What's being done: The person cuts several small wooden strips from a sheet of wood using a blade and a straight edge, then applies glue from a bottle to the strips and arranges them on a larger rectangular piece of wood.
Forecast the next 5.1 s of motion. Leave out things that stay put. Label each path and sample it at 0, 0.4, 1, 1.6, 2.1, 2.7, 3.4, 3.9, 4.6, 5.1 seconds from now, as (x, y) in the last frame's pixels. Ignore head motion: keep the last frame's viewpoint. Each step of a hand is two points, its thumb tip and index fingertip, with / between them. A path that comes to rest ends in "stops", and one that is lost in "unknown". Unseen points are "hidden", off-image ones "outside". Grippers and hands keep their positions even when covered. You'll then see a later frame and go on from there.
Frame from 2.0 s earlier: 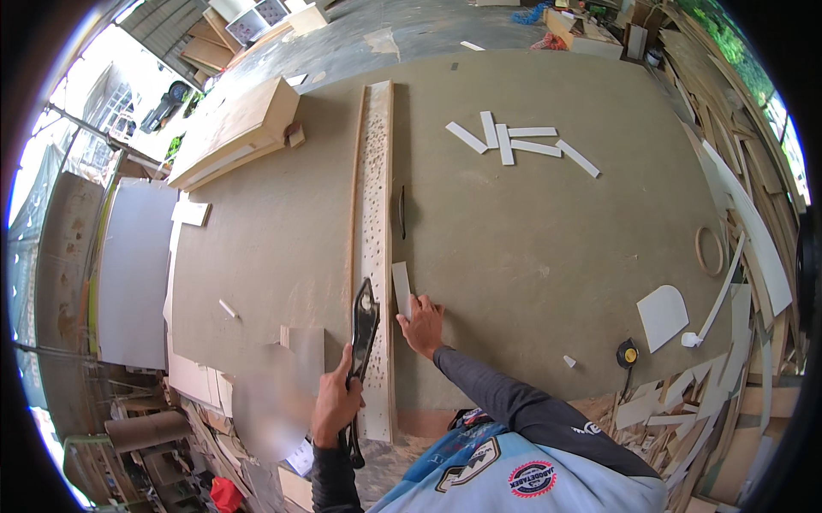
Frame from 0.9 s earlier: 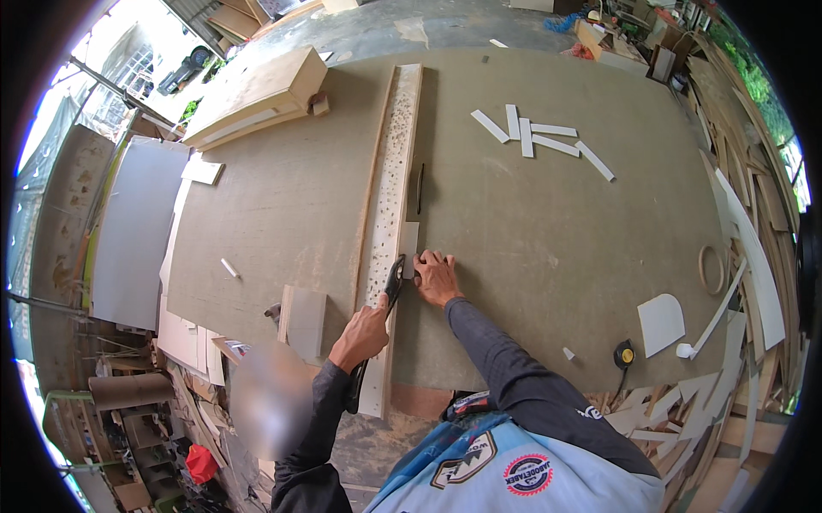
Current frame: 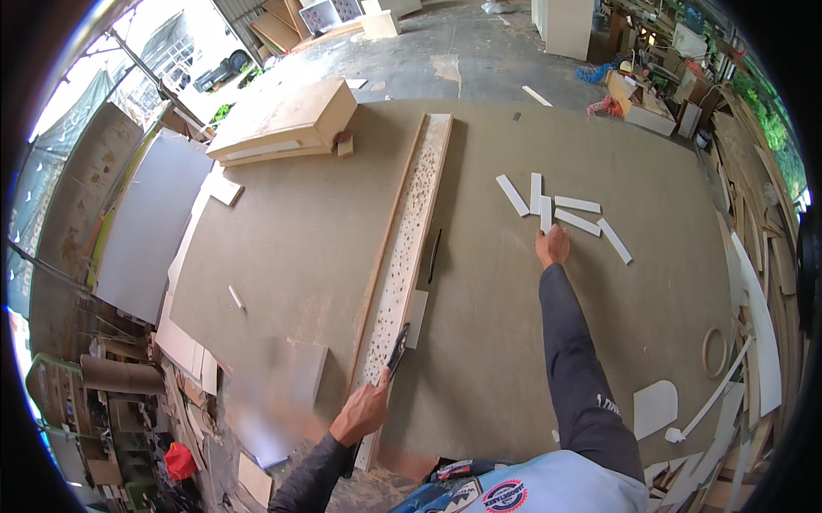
black push stick: (388, 372) (384, 373) (386, 361) (385, 348) (390, 325) (400, 298) (409, 242) (419, 238) (475, 383) (475, 383)
short white wood strip: (416, 318) (416, 313) (419, 302) (420, 290) (424, 272) (431, 252) (437, 201) (465, 191) stops
short white wood strip: (546, 215) (440, 347) (441, 332) (443, 318) (446, 300) (466, 277) (547, 306) (546, 305) (540, 318) (538, 317)
left hand: (376, 403)/(380, 367) (373, 397)/(379, 362) (377, 375)/(384, 342) (379, 356)/(387, 336) (388, 331)/(391, 320) (399, 301)/(402, 294) (420, 233)/(422, 230) (425, 238)/(431, 210) (413, 320)/(411, 323) (396, 281)/(396, 279)
right hand: (537, 235)/(549, 232) (449, 365)/(459, 345) (451, 347)/(456, 327) (451, 333)/(457, 316) (452, 316)/(459, 299) (470, 296)/(478, 280) (539, 334)/(554, 319) (537, 335)/(552, 320) (533, 341)/(547, 328) (532, 342)/(547, 329)

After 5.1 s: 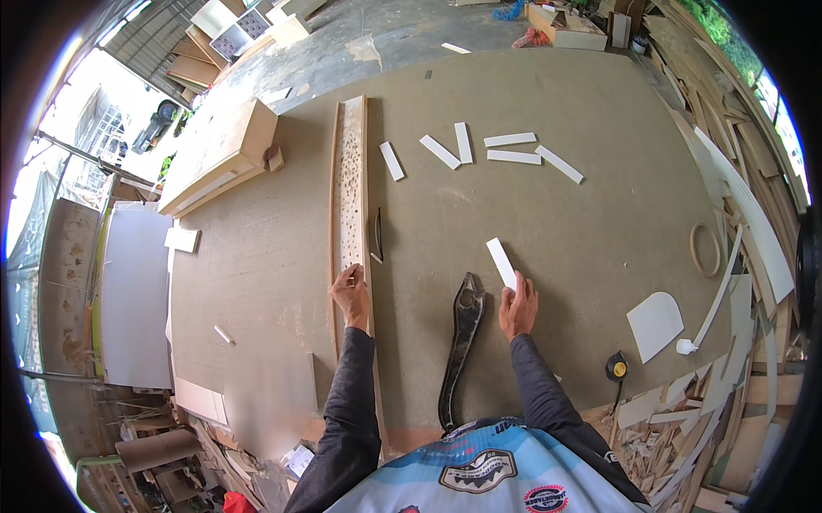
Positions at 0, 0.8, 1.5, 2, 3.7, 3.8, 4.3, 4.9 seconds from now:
black push stick: (461, 344) (458, 335) (485, 337) (485, 340) (477, 339) stops
left hand: (356, 268)/(356, 266) (460, 391)/(442, 383) (499, 388)/(479, 383) (500, 387)/(481, 383) (489, 381)/(468, 382) stops
right hand: (507, 289)/(518, 271) (683, 348)/(691, 348) (700, 337)/(690, 338) (687, 353)/(683, 357) (555, 370)/(557, 365) stops

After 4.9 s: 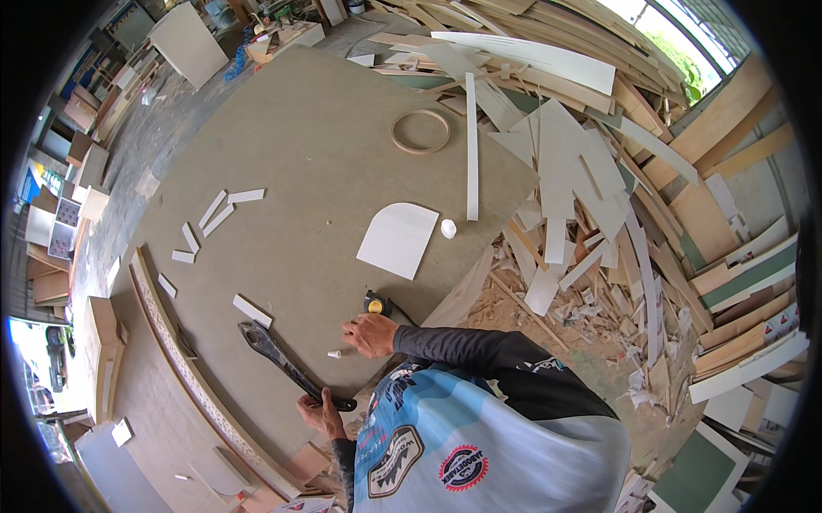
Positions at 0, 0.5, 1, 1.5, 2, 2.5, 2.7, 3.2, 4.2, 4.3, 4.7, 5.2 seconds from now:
black push stick: (288, 367) (290, 366) (283, 362) (280, 361) (280, 359) (277, 351) stops
small white glue cap: (335, 354) (335, 354) (337, 354) (314, 344) hidden hidden hidden hidden hidden hidden hidden hidden
left hand: (325, 390)/(312, 399) (329, 388)/(315, 396) (335, 378)/(319, 386) (337, 375)/(322, 385) (335, 377)/(321, 384) (328, 381)/(321, 383) (325, 381)/(323, 384) (253, 390)/(255, 389) (186, 355)/(186, 355) (187, 355)/(187, 355) (189, 366)/(190, 368) (184, 361)/(186, 360)
right hand: (359, 347)/(356, 340) (362, 344)/(359, 337) (349, 344)/(348, 338) (316, 341)/(319, 338) (301, 323)/(304, 320) (295, 320)/(298, 319) (296, 320)/(299, 319) (298, 321)/(302, 320) stops

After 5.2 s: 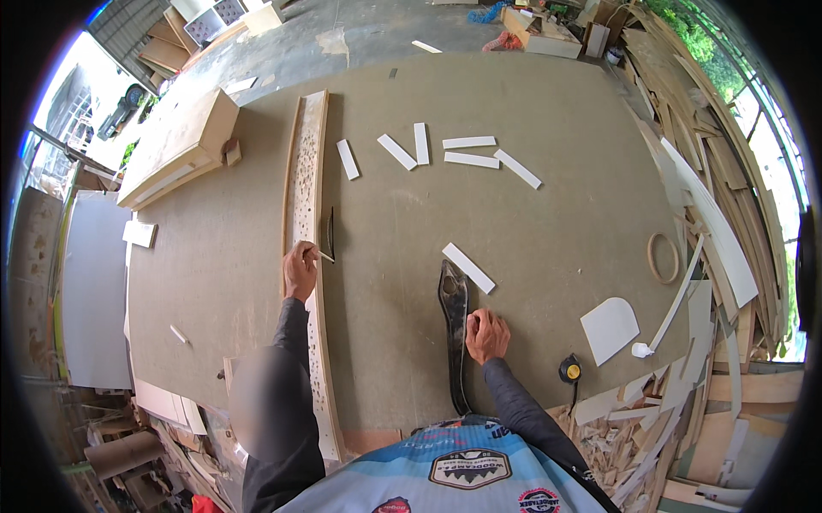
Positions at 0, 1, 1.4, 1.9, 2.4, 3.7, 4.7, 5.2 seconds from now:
short white wood strip: (348, 159) (348, 159) (348, 159) (348, 159) (348, 159) (419, 138) (434, 169) (472, 231)
short white wood strip: (469, 268) (469, 268) (469, 268) (469, 268) (469, 268) (483, 172) (488, 235) (500, 265)
short white wood strip: (397, 151) (397, 151) (397, 151) (397, 151) (397, 151) (424, 144) hidden hidden
short white wood strip: (421, 144) (421, 144) (421, 144) (421, 144) (421, 144) (438, 145) (449, 172) hidden
short white wood strip: (469, 142) (469, 142) (469, 142) (469, 142) (469, 142) (469, 142) (500, 225) hidden
thin wood offcut: (324, 255) (323, 257) (274, 214) (420, 331) hidden hidden hidden hidden
small white glue cap: hidden hidden hidden (450, 351) (490, 345) stops
left hand: (307, 249)/(311, 250) (315, 252)/(322, 254) (259, 211)/(264, 206) (425, 324)/(426, 320) (388, 237)/(390, 241) (442, 174)/(430, 151) (434, 192)/(429, 166) (464, 264)/(457, 238)

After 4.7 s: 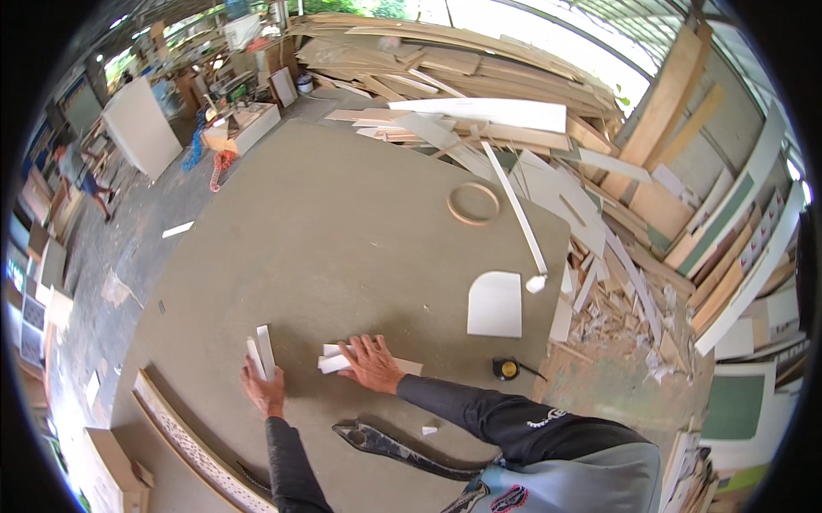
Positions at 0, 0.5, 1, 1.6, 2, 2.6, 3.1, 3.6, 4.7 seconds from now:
short white wood strip: (256, 358) (329, 373) hidden hidden hidden hidden hidden hidden hidden
short white wood strip: (339, 363) (372, 370) (442, 339) hidden hidden hidden hidden hidden hidden
long white laminate strip: (516, 205) (516, 205) (516, 205) (516, 205) (516, 205) (519, 202) (504, 208) (486, 244) (561, 338)
left hand: (276, 370)/(252, 355) (352, 392)/(326, 381) (428, 373)/(402, 366) (432, 385)/(416, 389) (452, 350)/(419, 358) (431, 352)/(400, 350) (428, 393)/(406, 396) (462, 386)/(446, 382) (526, 375)/(525, 375)
right hand: (341, 371)/(342, 342) (392, 371)/(394, 359) (434, 332)/(437, 343) (444, 324)/(441, 325) (525, 340)/(522, 340) (522, 265)/(527, 254) (514, 265)/(518, 259) (560, 312)/(557, 301) (543, 354)/(538, 348)

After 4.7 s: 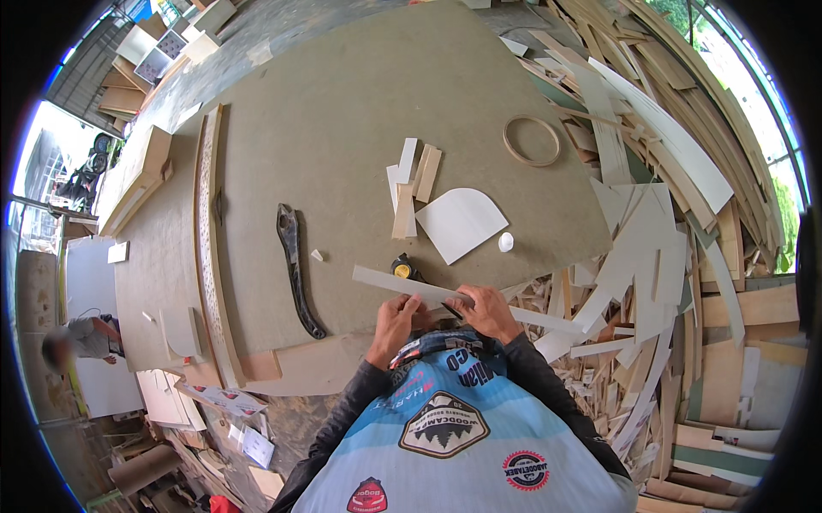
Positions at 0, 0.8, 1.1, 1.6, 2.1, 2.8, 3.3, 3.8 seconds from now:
short wood strip with bare face: (403, 212) (405, 211) (350, 239) (366, 303) (361, 302) (364, 304) stops
long white laminate strip: (465, 301) (498, 304) (477, 318) (482, 314) (398, 315) stops
left hand: (416, 299)/(420, 303) (409, 224)/(394, 221) (372, 253)/(363, 263) (383, 309)/(368, 311) (380, 319)/(365, 292) (383, 325)/(383, 300) (386, 329)/(391, 304) (394, 336)/(404, 314)
right hand: (448, 302)/(458, 299) (479, 297)/(494, 302) (464, 321)/(476, 318) (449, 312)/(466, 308) (414, 326)/(435, 329) (412, 329)/(430, 339) (412, 326)/(424, 337) (415, 324)/(421, 339)

